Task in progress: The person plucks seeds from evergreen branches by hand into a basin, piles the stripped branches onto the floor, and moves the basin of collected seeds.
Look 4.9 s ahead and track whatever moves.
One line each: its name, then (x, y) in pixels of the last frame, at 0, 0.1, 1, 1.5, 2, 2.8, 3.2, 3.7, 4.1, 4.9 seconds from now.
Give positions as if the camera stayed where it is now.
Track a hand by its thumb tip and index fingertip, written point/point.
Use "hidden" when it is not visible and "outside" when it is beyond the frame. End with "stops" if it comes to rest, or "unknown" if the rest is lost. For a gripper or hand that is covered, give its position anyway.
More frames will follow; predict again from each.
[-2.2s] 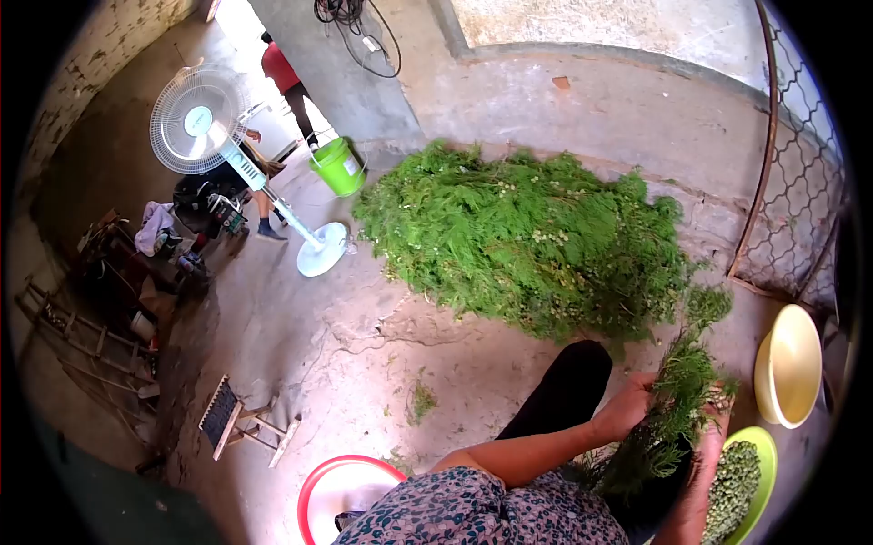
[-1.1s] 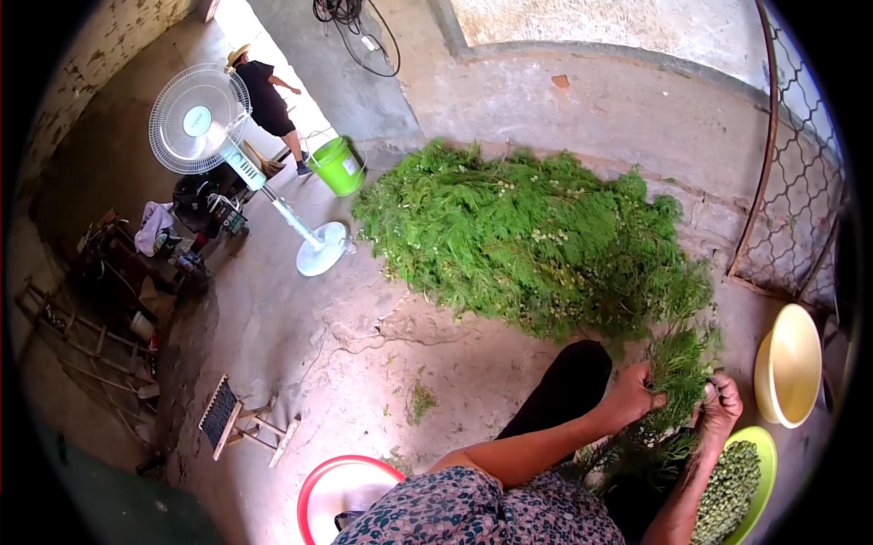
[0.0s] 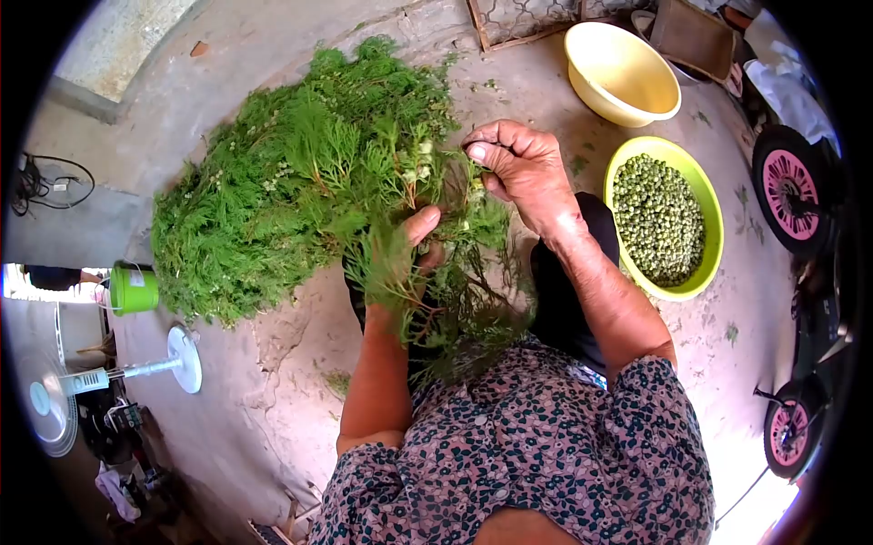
evergreen branch with seed cones: (409, 225) (418, 216) (418, 221) (419, 219) (425, 223) (438, 228) (436, 229) (433, 225) (436, 220) (461, 222)
left hand: (415, 236)/(421, 210) (410, 213)/(418, 203) (425, 215)/(428, 206) (428, 219)/(422, 206) (438, 225)/(433, 210) (449, 233)/(449, 220) (455, 228)/(470, 218) (452, 224)/(449, 211) (449, 242)/(449, 226) (481, 234)/(473, 207)
right hand: (472, 149)/(466, 146) (481, 146)/(477, 142) (456, 176)/(452, 170) (459, 192)/(470, 190) (514, 178)/(504, 183) (477, 232)/(480, 214) (479, 231)/(476, 217) (517, 198)/(511, 191) (472, 234)/(483, 214) (505, 213)/(492, 191)

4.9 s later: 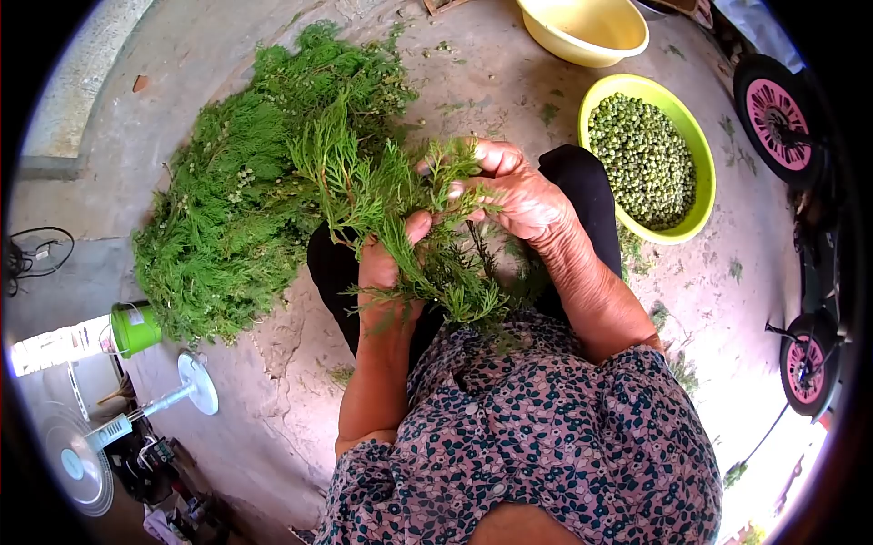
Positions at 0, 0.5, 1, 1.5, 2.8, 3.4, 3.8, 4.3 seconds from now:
evergreen branch with seed cones: (402, 207) (421, 203) (426, 201) (334, 227) (304, 220) (281, 185) (253, 178) (243, 209)
left hand: (429, 216)/(419, 185) (444, 214)/(435, 192) (446, 221)/(439, 208) (285, 223)/(302, 229) (265, 219)/(286, 201) (218, 213)/(230, 190) (181, 180)/(192, 167) (150, 179)/(163, 175)
right hand: (449, 188)/(430, 166) (471, 185)/(464, 177) (502, 151)/(497, 138) (679, 144)/(686, 127) (371, 244)/(362, 232) (585, 145)/(588, 124) (486, 210)/(483, 209) (493, 319)/(482, 312)

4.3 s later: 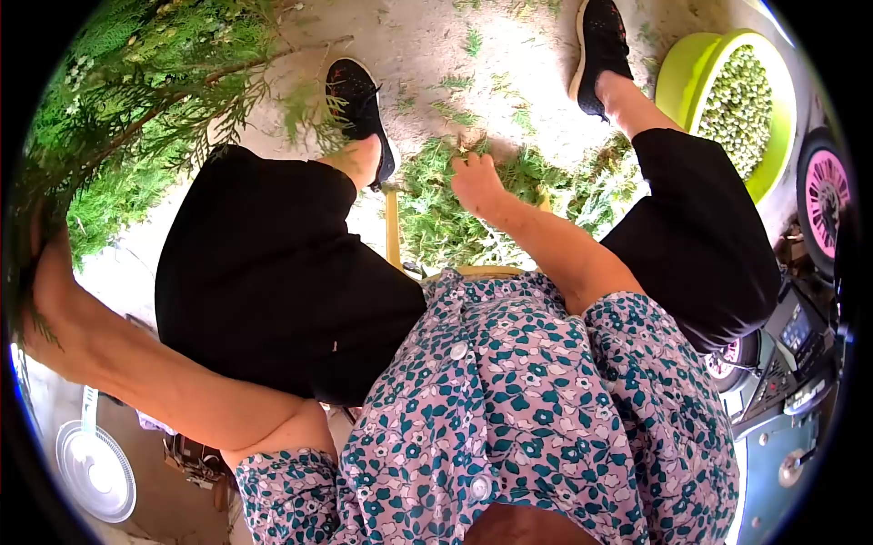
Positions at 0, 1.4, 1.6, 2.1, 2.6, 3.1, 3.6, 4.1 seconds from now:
evergreen branch with seed cones: (109, 136) (55, 211) (69, 197) (90, 182) (92, 205) (89, 232) hidden hidden
right hand: (467, 184)/(454, 172) outside outside outside outside outside outside unknown

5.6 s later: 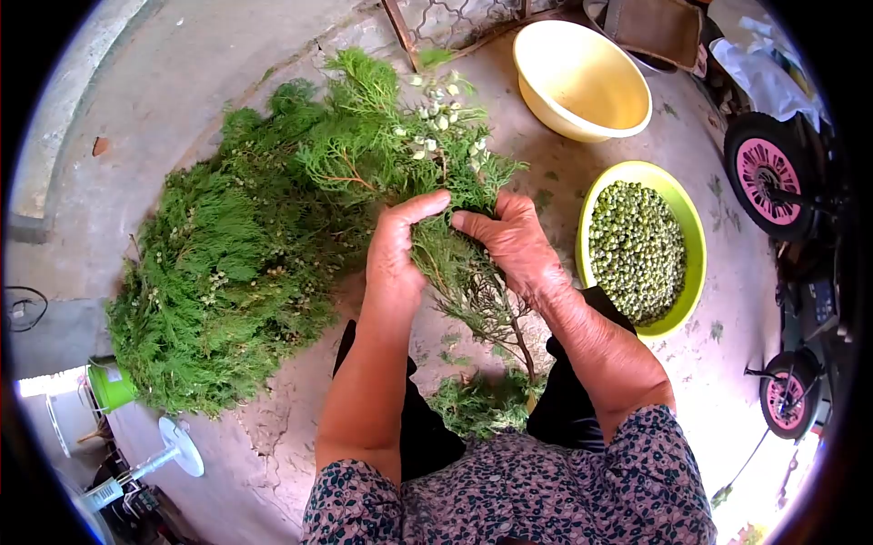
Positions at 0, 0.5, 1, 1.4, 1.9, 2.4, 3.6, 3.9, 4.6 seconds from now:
evergreen branch with seed cones: (409, 170) (405, 164) (407, 167) (425, 165) (431, 172) (447, 169) (420, 174) (436, 172) (429, 171)
left hand: (439, 198)/(442, 190) (439, 185)/(429, 169) (455, 194)/(434, 171) (470, 198)/(448, 170) (470, 203)/(453, 177) (485, 210)/(466, 175) (450, 208)/(446, 179) (465, 212)/(459, 188) (452, 193)/(455, 198)
right hand: (458, 215)/(452, 204) (469, 205)/(484, 219) (460, 218)/(464, 206) (476, 193)/(479, 171) (497, 179)/(494, 174) (490, 184)/(486, 185) (503, 170)/(494, 178) (485, 185)/(481, 185) (521, 164)/(517, 167)

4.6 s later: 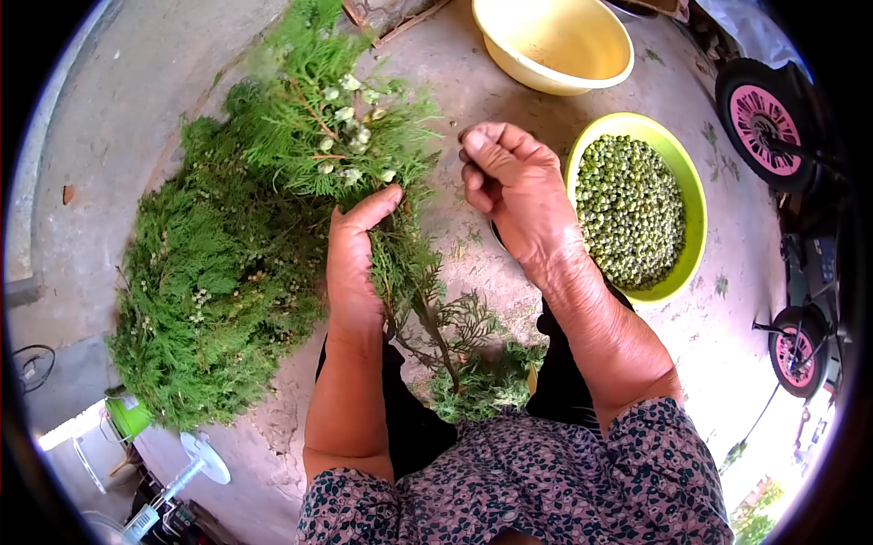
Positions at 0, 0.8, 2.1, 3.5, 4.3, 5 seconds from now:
evergreen branch with seed cones: (362, 163) (377, 167) (378, 169) (397, 161) (384, 162) (366, 166)
left hand: (391, 185)/(398, 189) (408, 187)/(415, 181) (411, 187)/(416, 189) (428, 201)/(423, 187) (403, 196)/(420, 214) (388, 203)/(420, 207)
right hand: (467, 139)/(463, 142) (455, 164)/(451, 170) (487, 125)/(479, 137) (427, 176)/(430, 165) (439, 165)/(431, 161) (451, 178)/(447, 176)

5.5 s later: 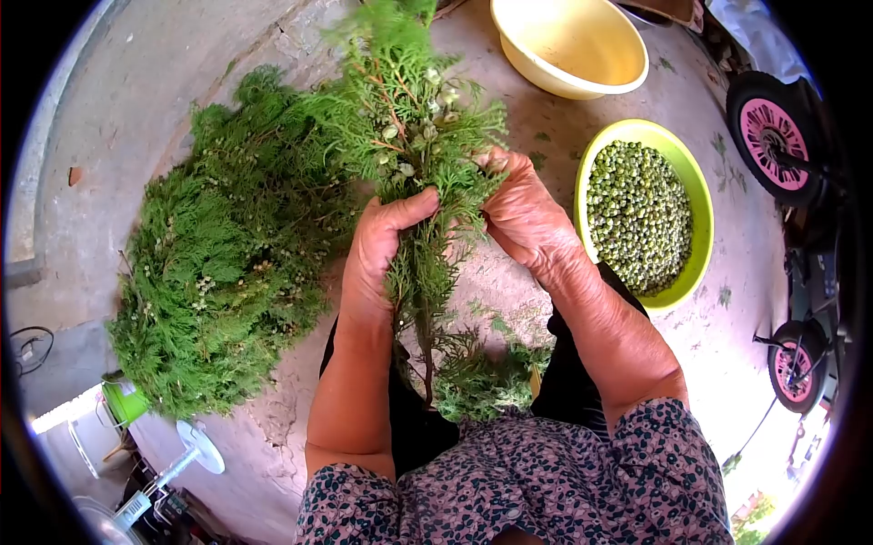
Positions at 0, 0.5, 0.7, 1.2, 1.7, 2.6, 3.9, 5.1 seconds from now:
evergreen branch with seed cones: (406, 157) (402, 156) (406, 153) (385, 154) (361, 159) (420, 154) (368, 162) (392, 168)
left hand: (426, 180)/(450, 208) (421, 185)/(441, 203) (432, 200)/(436, 192) (420, 178)/(407, 169) (381, 170)/(394, 186) (451, 198)/(423, 169) (422, 189)/(421, 173) (431, 209)/(428, 194)
right hand: (458, 196)/(448, 174) (451, 190)/(437, 173) (460, 190)/(443, 173) (485, 173)/(477, 162) (520, 188)/(516, 178) (580, 145)/(577, 126) (499, 157)/(485, 166) (568, 149)/(567, 148)

